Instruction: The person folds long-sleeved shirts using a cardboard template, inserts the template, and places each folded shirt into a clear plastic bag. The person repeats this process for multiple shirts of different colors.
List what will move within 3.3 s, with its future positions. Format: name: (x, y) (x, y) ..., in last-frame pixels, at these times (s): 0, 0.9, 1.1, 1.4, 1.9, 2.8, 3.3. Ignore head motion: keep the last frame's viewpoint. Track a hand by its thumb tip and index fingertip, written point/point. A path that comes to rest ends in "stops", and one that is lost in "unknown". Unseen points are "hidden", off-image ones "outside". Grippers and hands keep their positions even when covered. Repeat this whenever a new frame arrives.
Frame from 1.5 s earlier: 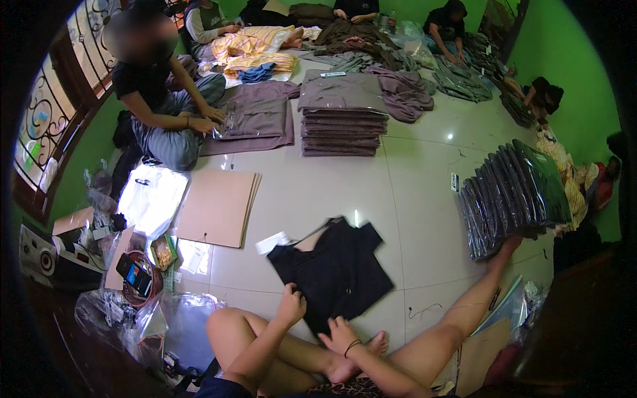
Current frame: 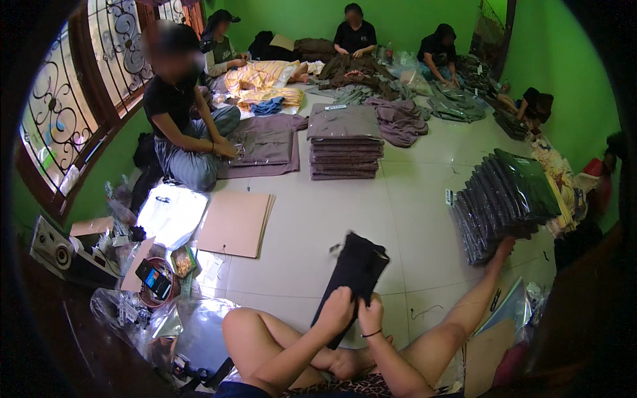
folded black shirt with tag: (351, 282) (352, 342) (351, 343) (361, 329) (309, 333) (287, 343) (287, 343)
left hand: (354, 302)/(348, 297) (283, 323)/(274, 304) (303, 346)/(314, 332) (289, 331)/(293, 322) (296, 328)/(305, 323) (223, 330)/(225, 336) (227, 339)/(230, 340)
right hand: (361, 298)/(362, 293) (378, 338)/(370, 334) (376, 336)/(368, 333) (377, 336)/(377, 326) (349, 333)/(334, 330) (306, 345)/(306, 336) (301, 359)/(302, 345)

